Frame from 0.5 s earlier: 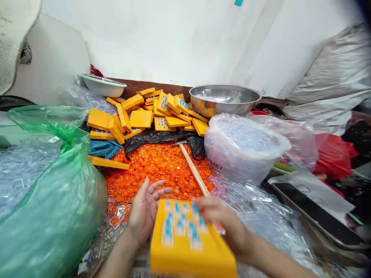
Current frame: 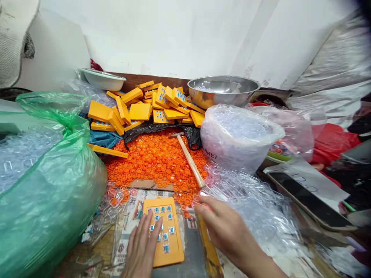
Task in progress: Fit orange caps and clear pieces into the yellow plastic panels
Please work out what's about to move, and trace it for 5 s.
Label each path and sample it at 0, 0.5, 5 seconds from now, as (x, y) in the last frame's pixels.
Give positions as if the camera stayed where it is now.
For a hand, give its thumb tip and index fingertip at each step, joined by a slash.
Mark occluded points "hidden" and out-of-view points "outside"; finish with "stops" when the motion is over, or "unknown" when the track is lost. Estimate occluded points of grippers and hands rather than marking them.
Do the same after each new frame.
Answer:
yellow plastic panel: (164, 230) (172, 236) (176, 242)
small wooden-handled hammer: (189, 158) (187, 156) (206, 229)
left hand: (162, 256)/(159, 222) (166, 247)/(162, 209) (167, 191)/(170, 189)
right hand: (201, 213)/(193, 213) (184, 155)/(186, 150) (204, 244)/(203, 220)

